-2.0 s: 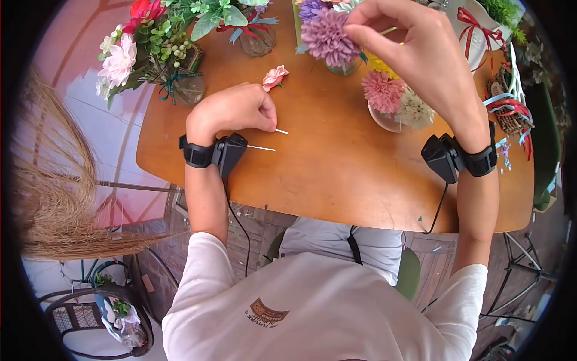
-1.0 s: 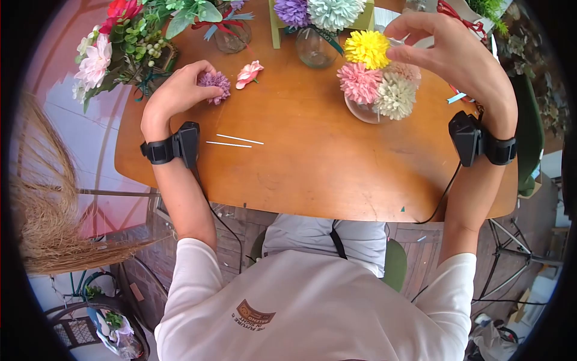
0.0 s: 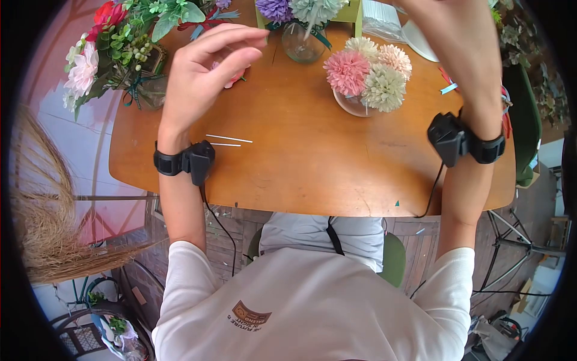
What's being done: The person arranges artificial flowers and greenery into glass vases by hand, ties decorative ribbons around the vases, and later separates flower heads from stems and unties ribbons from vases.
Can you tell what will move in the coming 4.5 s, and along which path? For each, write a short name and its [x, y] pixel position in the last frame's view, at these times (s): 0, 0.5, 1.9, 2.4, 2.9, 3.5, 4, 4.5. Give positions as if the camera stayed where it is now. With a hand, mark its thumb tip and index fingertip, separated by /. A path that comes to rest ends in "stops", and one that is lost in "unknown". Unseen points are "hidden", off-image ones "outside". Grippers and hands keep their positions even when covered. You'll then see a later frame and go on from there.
yellow pompom flower: [330, 21] [283, 5] [216, 57] stops
pale peach pompom flower: [394, 61] [394, 61] [394, 61] [406, 66] [437, 6] [287, 67] [272, 53] [301, 38]
white stem stick: [309, 27] [241, 74] [225, 121] stops
white stem stick: hidden hidden hidden hidden [393, 2] [265, 108] [269, 67] [225, 124]
left hand: [253, 52]/[260, 38] [233, 83]/[232, 80] [212, 53]/[208, 43] [221, 43]/[217, 32] [231, 36]/[233, 23] [291, 88]/[292, 79] [268, 77]/[266, 78] [234, 115]/[230, 111]
right hand: outside outside [377, 44]/[378, 28] [392, 55]/[399, 49] outside [299, 70]/[301, 49] [299, 47]/[305, 36] [323, 31]/[332, 22]

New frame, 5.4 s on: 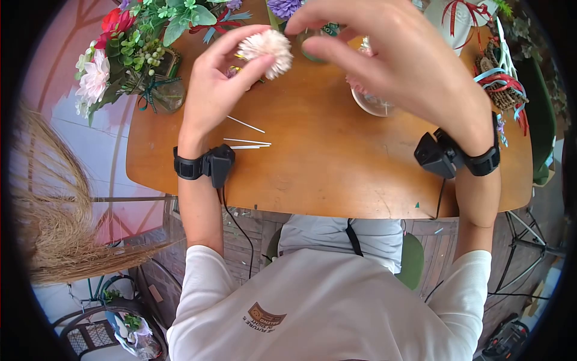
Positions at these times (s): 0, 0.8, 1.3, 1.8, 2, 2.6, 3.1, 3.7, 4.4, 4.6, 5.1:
pale peach pompom flower: [266, 53] [216, 75] [214, 73] stops
white pompom flower: [378, 46] [378, 46] [381, 44] [370, 2] [305, 34] [320, 8] [306, 23] [290, 61] [200, 67] [202, 86] [208, 90]
pink pompom flower: [359, 81] [359, 81] [359, 81] [359, 81] [359, 81] [359, 81] [359, 81] [359, 81] [359, 81] [359, 81] [364, 63]
white stem stick: [245, 124] [245, 124] [245, 124] [245, 124] [245, 124] [245, 124] [251, 142] hidden hidden hidden hidden
white stem stick: hidden hidden hidden [333, 32] [291, 83] [261, 100] [257, 134] [244, 127] stops
bundle of white stem sticks: hidden hidden hidden hidden hidden hidden [252, 144] [238, 144] stops
left hand: [271, 63]/[269, 32] [213, 65]/[206, 70] [221, 39]/[212, 30] [280, 56]/[279, 38] [293, 73]/[292, 66] [244, 107]/[243, 103] [238, 134]/[239, 131] [260, 120]/[257, 70] [200, 69]/[195, 57] [199, 87]/[193, 74] [204, 90]/[197, 66]
right hand: [321, 42]/[322, 32] [380, 41]/[389, 32] [393, 31]/[397, 31] outside [335, 14]/[347, 5] outside [331, 12]/[342, 0] [310, 53]/[315, 39] [400, 33]/[403, 23] [408, 44]/[403, 27] [374, 72]/[375, 53]

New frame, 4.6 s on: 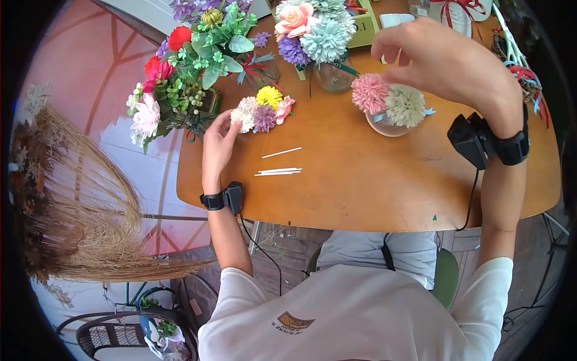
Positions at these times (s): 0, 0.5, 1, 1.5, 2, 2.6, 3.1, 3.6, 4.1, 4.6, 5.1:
pink pompom flower: [370, 93] [365, 92] [322, 79] [307, 97] [306, 62] [308, 102] [298, 119] [282, 90] [290, 86] stops
greenish cream pompom flower: [405, 105] [405, 105] [405, 105] [405, 105] [405, 105] [405, 105] [405, 105] [405, 105] [405, 105] [399, 106] [360, 136]
white stem stick: hidden hidden hidden [292, 127] [301, 138] [282, 154] hidden hidden hidden hidden hidden
bundle of white stem sticks: [279, 171] [279, 171] [279, 171] [279, 171] [279, 171] [279, 171] [301, 163] [290, 171] [283, 175] [279, 177] [239, 187]
left hand: [238, 123]/[232, 112] [242, 126]/[234, 106] [314, 125]/[315, 102] [299, 135]/[300, 130] [287, 148]/[288, 144] [273, 161]/[274, 152] [276, 178]/[278, 172] [274, 182]/[274, 175] [274, 183]/[273, 176] [274, 179]/[273, 172] [304, 177]/[298, 153]
right hand: [393, 68]/[388, 52] [374, 98]/[375, 80] [321, 89]/[323, 59] [296, 115]/[293, 87] [288, 88]/[287, 67] [293, 122]/[287, 90] [279, 137]/[277, 111] [268, 93]/[262, 82] [280, 128]/[267, 114] [403, 124]/[388, 88] [360, 157]/[349, 122]

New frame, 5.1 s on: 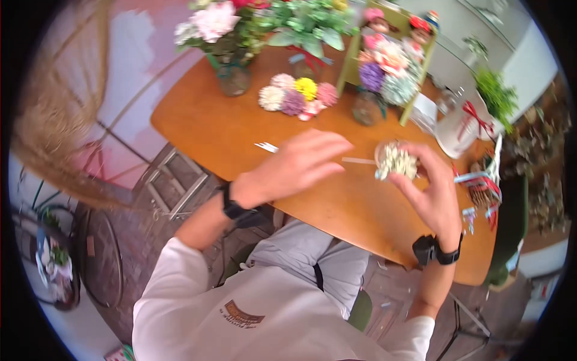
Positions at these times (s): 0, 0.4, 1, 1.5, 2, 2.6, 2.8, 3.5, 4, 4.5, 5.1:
greenish cream pompom flower: [397, 162] [384, 164] [374, 169] [368, 172] [364, 173] [360, 175] [360, 176] [357, 179] [350, 177] [295, 77] [288, 80]
white stem stick: [360, 161] [336, 158] [299, 160] hidden hidden hidden hidden hidden hidden hidden hidden
bundle of white stem sticks: [268, 147] [268, 147] [300, 159] [304, 161] [289, 152] [286, 153] [288, 154] [281, 147] [286, 154] [279, 155] [285, 152]
left hand: [335, 168]/[344, 148] [324, 161]/[324, 156] [286, 165]/[294, 152] [282, 180]/[299, 154] [292, 200]/[310, 165] [265, 171]/[276, 137] [268, 173]/[279, 141] [291, 184]/[308, 159] [284, 163]/[289, 134] [281, 165]/[279, 141] [282, 167]/[283, 143]
right hand: [395, 175]/[402, 150] [382, 171]/[385, 154] [381, 174]/[380, 156] [374, 176]/[374, 161] [372, 177]/[372, 161] [369, 180]/[368, 165] [368, 180]/[368, 165] [366, 182]/[367, 168] [349, 183]/[348, 165] [285, 90]/[286, 70] [366, 155]/[366, 134]

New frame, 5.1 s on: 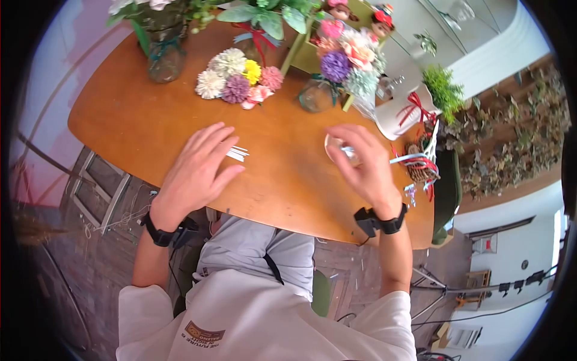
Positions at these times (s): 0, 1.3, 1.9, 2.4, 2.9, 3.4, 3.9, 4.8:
light blue ribbon: [348, 152] [356, 141] [398, 184] [327, 179] [342, 176] [382, 124] [378, 134] [417, 153]
left hand: [235, 168]/[233, 139] [349, 161]/[361, 138] [346, 161]/[361, 130] [362, 181]/[366, 168] [375, 181]/[380, 188] [375, 120]/[390, 132] [368, 117]/[370, 136] [374, 163]/[373, 169]
right hand: [332, 150]/[332, 129] [418, 139]/[409, 136] [452, 158]/[447, 142] [384, 178]/[383, 169] [409, 154]/[399, 142] [408, 152]/[392, 151] [430, 145]/[421, 144] [448, 167]/[446, 170]

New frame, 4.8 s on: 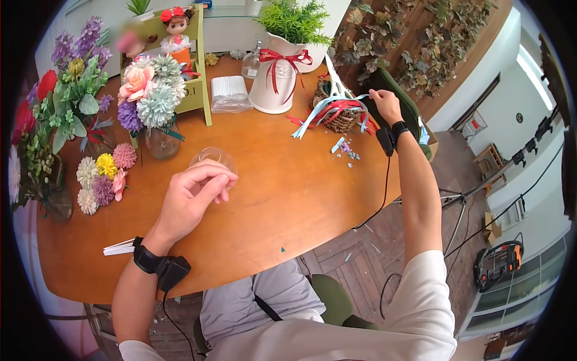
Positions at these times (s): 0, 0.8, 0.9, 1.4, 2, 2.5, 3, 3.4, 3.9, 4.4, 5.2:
light blue ribbon: [326, 102] [320, 112] [320, 112] [320, 112] [320, 112] [320, 112] [320, 112] [320, 112] [320, 112] [320, 112] hidden
round clear glass vase: [213, 160] [213, 160] [213, 170] [231, 129] [235, 133] stops
glass vase with pastel bouquet and green ribbon: [159, 125] [159, 125] [159, 125] [159, 125] [161, 132] [200, 152] [211, 156] [206, 141] [197, 145] [189, 148] [189, 148]
left hand: [223, 178]/[234, 181] [152, 139]/[168, 162] [136, 139]/[153, 158] [125, 130]/[115, 123] [179, 143]/[162, 125] [223, 170]/[204, 146] [229, 178]/[213, 150] [213, 165]/[192, 135] [203, 164]/[184, 129] [173, 161]/[143, 116] [143, 145]/[140, 117]
right hand: [371, 91]/[372, 95] [226, 186]/[224, 132] [215, 191]/[213, 138] [227, 142]/[234, 111] [248, 119]/[255, 95] [221, 163]/[227, 115] [226, 164]/[228, 114] [228, 152]/[227, 136] [219, 161]/[216, 147] [260, 82]/[256, 78] [202, 76]/[209, 69]

